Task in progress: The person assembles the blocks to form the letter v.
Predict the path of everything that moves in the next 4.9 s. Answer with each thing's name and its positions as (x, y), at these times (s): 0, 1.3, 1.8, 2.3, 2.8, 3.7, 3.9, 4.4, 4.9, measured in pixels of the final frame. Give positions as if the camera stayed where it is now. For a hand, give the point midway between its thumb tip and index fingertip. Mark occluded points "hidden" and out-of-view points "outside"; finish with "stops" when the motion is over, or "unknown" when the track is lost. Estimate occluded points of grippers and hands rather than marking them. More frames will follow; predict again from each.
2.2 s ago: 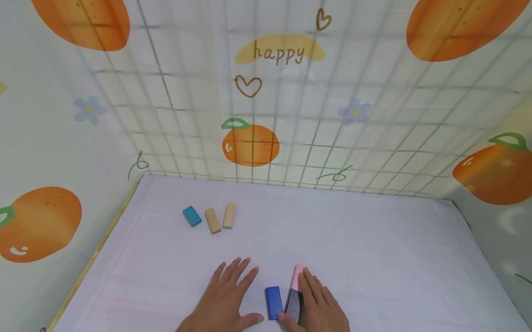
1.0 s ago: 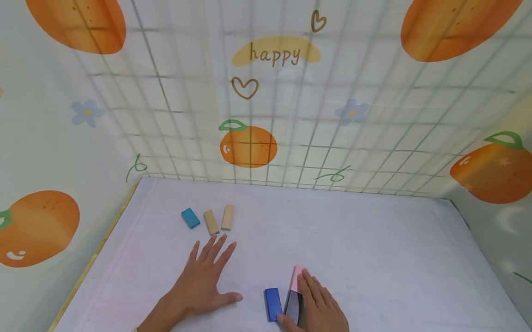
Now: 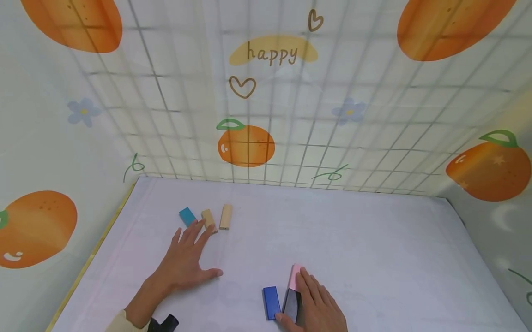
teal block: (188, 217) (188, 217) (188, 217) (188, 217) (189, 217) (213, 222) (217, 224) (230, 228) (237, 234)
plain wooden block: (209, 219) (209, 219) (209, 219) (209, 219) (209, 219) (223, 221) (226, 220) (237, 218) (241, 218)
pale wooden block: (225, 217) (225, 217) (225, 217) (225, 217) (225, 217) (231, 217) (234, 216) (244, 214) (246, 212)
left hand: (237, 244) (209, 217) (209, 216) (209, 215) (209, 215) (233, 219) (237, 221) (249, 224) (257, 230)

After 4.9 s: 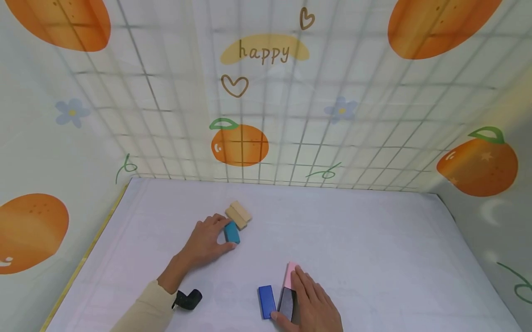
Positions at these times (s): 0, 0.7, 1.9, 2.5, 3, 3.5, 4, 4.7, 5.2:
teal block: (232, 233) (236, 238) (241, 238) (243, 239) (248, 242) (249, 246) (251, 249) (252, 252) (254, 255)
left hand: (252, 229) (256, 234) (262, 234) (264, 236) (267, 239) (270, 243) (271, 246) (273, 249) (275, 252)

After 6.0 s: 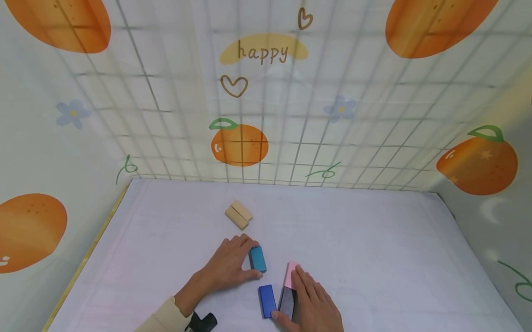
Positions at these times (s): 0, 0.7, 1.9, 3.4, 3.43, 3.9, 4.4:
teal block: (258, 259) (259, 263) (262, 267) (257, 276) (257, 276) (262, 271) (262, 271)
left hand: (278, 255) (279, 258) (283, 262) (276, 273) (276, 272) (280, 267) (281, 267)

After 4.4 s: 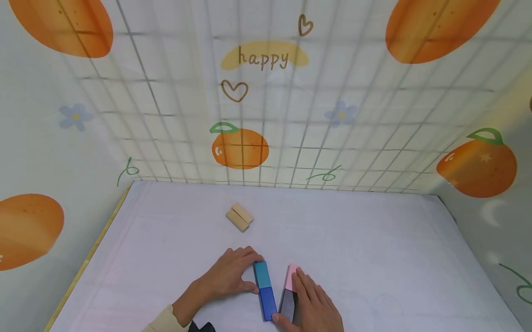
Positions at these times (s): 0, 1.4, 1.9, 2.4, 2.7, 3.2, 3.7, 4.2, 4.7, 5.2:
left hand: (280, 270) (280, 270) (282, 264) (280, 257) (278, 254) (278, 252) (275, 248) (272, 245) (267, 240) (262, 237)

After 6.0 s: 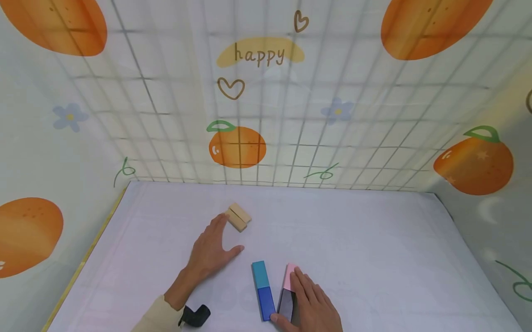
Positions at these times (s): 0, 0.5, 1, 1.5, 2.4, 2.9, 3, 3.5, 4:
left hand: (253, 228) (252, 224) (253, 221) (254, 219) stops

